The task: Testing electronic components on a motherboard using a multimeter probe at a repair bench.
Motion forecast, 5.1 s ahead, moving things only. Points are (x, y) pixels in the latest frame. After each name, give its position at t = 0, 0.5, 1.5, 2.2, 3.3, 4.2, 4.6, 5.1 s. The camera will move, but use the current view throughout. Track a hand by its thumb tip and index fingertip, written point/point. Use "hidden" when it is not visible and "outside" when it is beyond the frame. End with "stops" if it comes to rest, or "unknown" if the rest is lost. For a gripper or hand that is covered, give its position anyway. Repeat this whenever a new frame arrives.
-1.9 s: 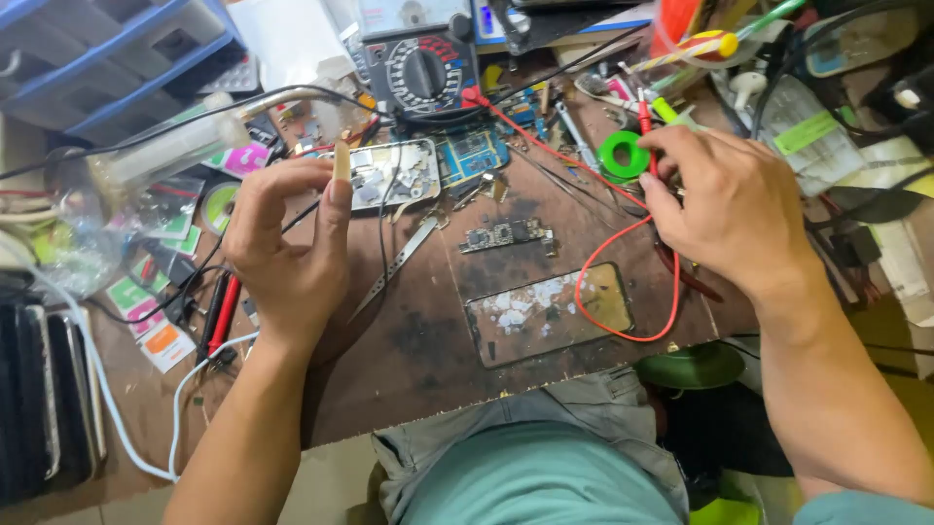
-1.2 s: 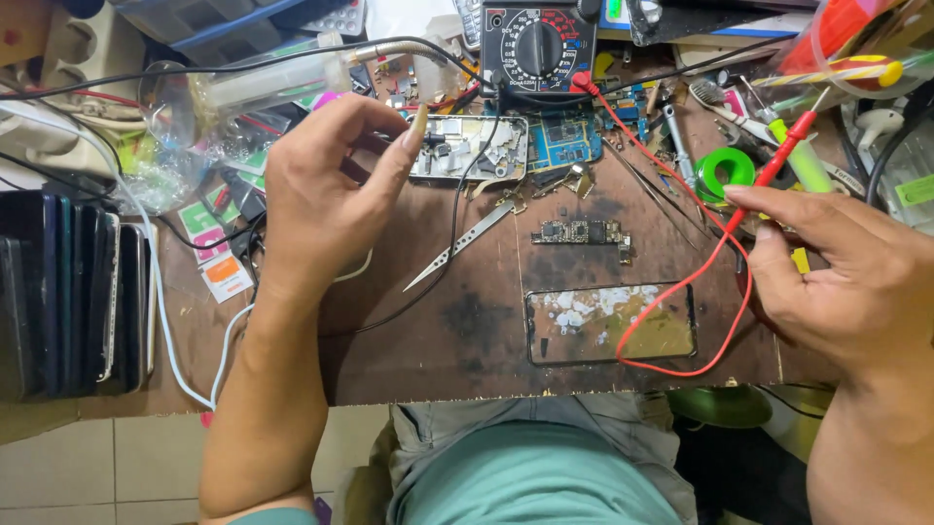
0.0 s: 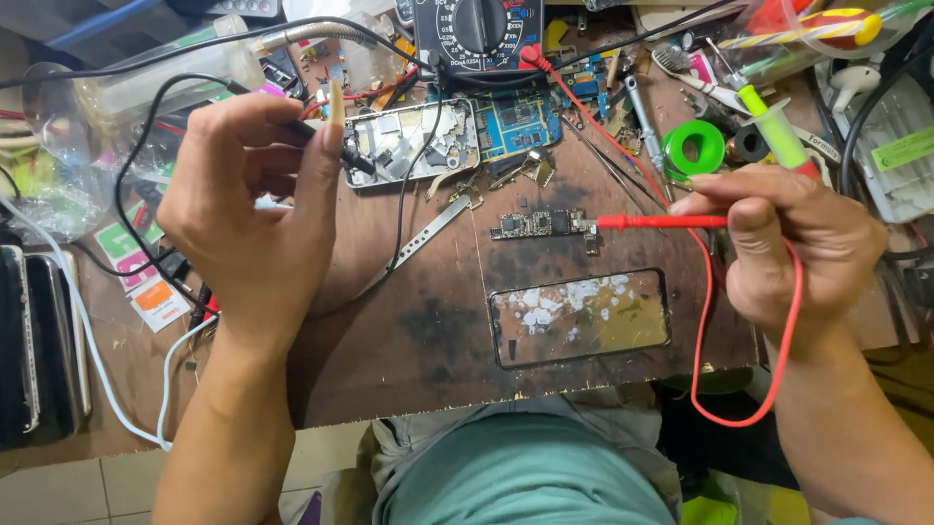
red multimeter probe: (664, 222) (677, 259) (634, 219) (622, 220) (623, 218) (630, 221) (626, 223) (662, 217)
black multimeter probe: (309, 136) (398, 189) (451, 234) stops
left hand: (324, 116)/(288, 117) (418, 208)/(328, 206) (465, 241)/(447, 218) (490, 242)/(473, 224) (486, 239)/(465, 225) (484, 238)/(460, 227) (485, 239)/(464, 225) (485, 240)/(466, 223)
right hand: (735, 203)/(709, 185) (713, 266)/(716, 242) (606, 222)/(601, 208) (596, 221)/(590, 216) (595, 217)/(590, 215) (602, 214)/(596, 218) (598, 217)/(590, 218) (636, 207)/(629, 209)

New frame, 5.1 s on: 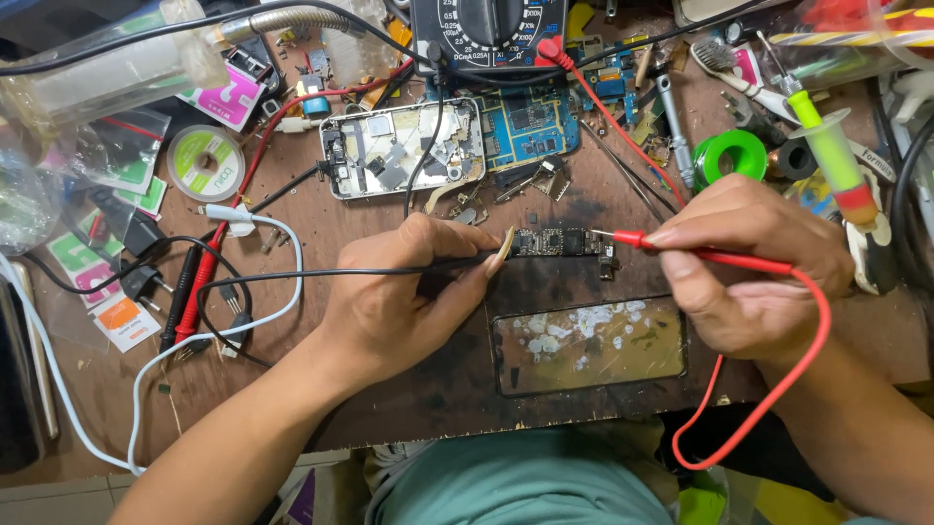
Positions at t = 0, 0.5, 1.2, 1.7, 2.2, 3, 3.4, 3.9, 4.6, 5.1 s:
red multimeter probe: (698, 252) (640, 260) stops
right hand: (668, 239)/(659, 238) (611, 250)/(606, 250) stops

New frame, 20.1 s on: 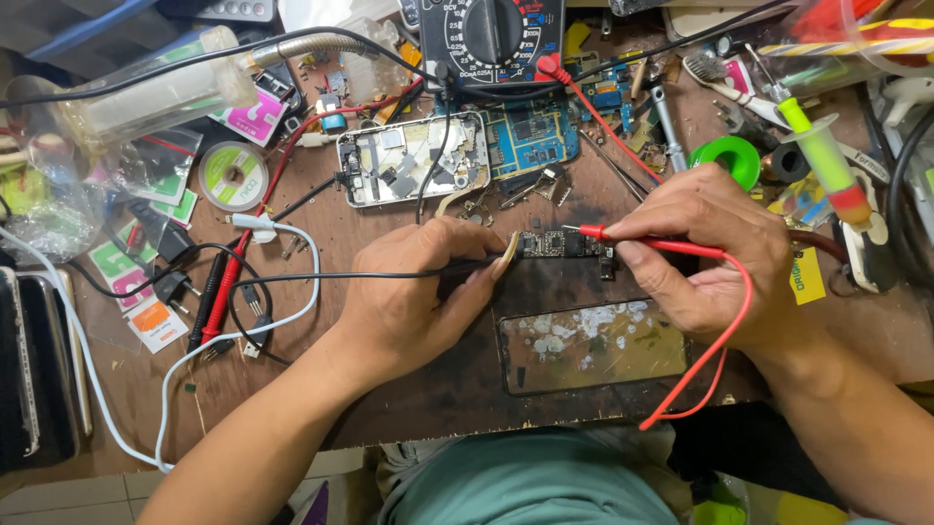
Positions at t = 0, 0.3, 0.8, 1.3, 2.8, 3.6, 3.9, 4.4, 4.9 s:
red multimeter probe: (649, 242) (655, 230) (640, 238) (639, 237) (642, 233) (653, 237) (638, 238) (622, 244) (625, 244)
right hand: (619, 235)/(614, 235) (622, 238)/(622, 225) (606, 243)/(602, 230) (606, 241)/(603, 235) (607, 235)/(605, 231) (621, 243)/(617, 229) (603, 235)/(602, 229) (591, 240)/(593, 236) (593, 238)/(595, 238)

